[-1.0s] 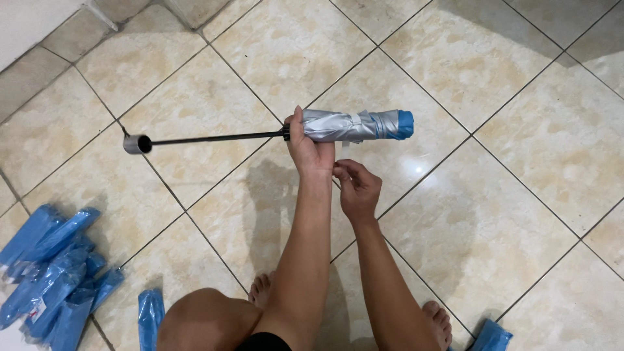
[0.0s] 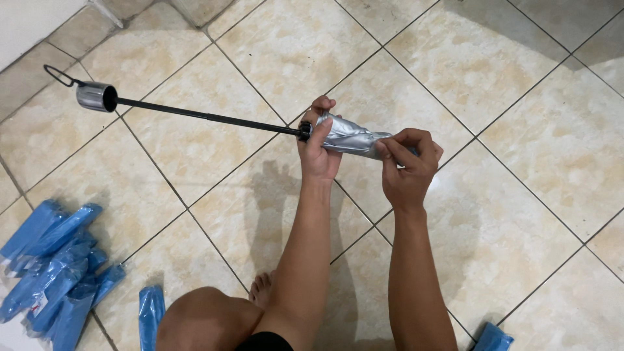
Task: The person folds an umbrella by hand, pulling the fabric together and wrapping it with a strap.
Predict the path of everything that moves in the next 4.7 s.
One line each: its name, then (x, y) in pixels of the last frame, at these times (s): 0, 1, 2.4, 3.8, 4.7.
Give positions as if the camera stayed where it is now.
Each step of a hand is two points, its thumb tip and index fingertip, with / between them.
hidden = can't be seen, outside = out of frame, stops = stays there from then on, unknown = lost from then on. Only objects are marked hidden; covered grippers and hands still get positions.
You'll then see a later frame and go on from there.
silver and blue folding umbrella: (341, 137) (331, 143) (300, 151) (317, 148) (384, 143)
left hand: (331, 119)/(323, 129) (300, 119)/(306, 119) (270, 125)/(272, 137) (294, 115)/(296, 134) (381, 178)/(394, 111)
right hand: (378, 139)/(378, 139) (367, 169)/(386, 135) (345, 149)/(345, 156) (349, 171)/(365, 138) (449, 138)/(442, 146)

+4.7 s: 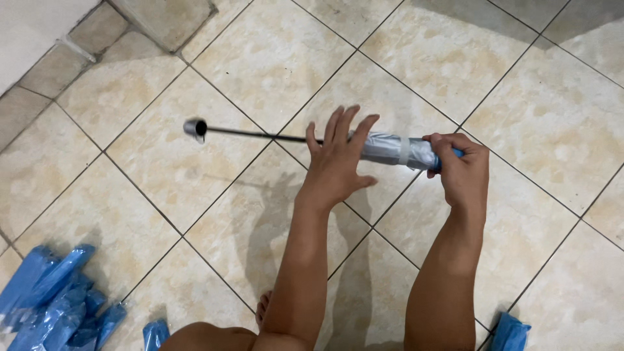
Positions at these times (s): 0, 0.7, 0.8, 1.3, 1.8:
silver and blue folding umbrella: (371, 147) (379, 175) (381, 174) (410, 159) (503, 120)
left hand: (372, 182)/(376, 115) (375, 196)/(371, 192) (387, 198)/(378, 187) (404, 180)/(407, 155) (518, 141)/(510, 114)
right hand: (433, 136)/(427, 144) (417, 156)/(419, 149) (422, 152)/(424, 147) (443, 143)/(470, 95) outside/(594, 41)

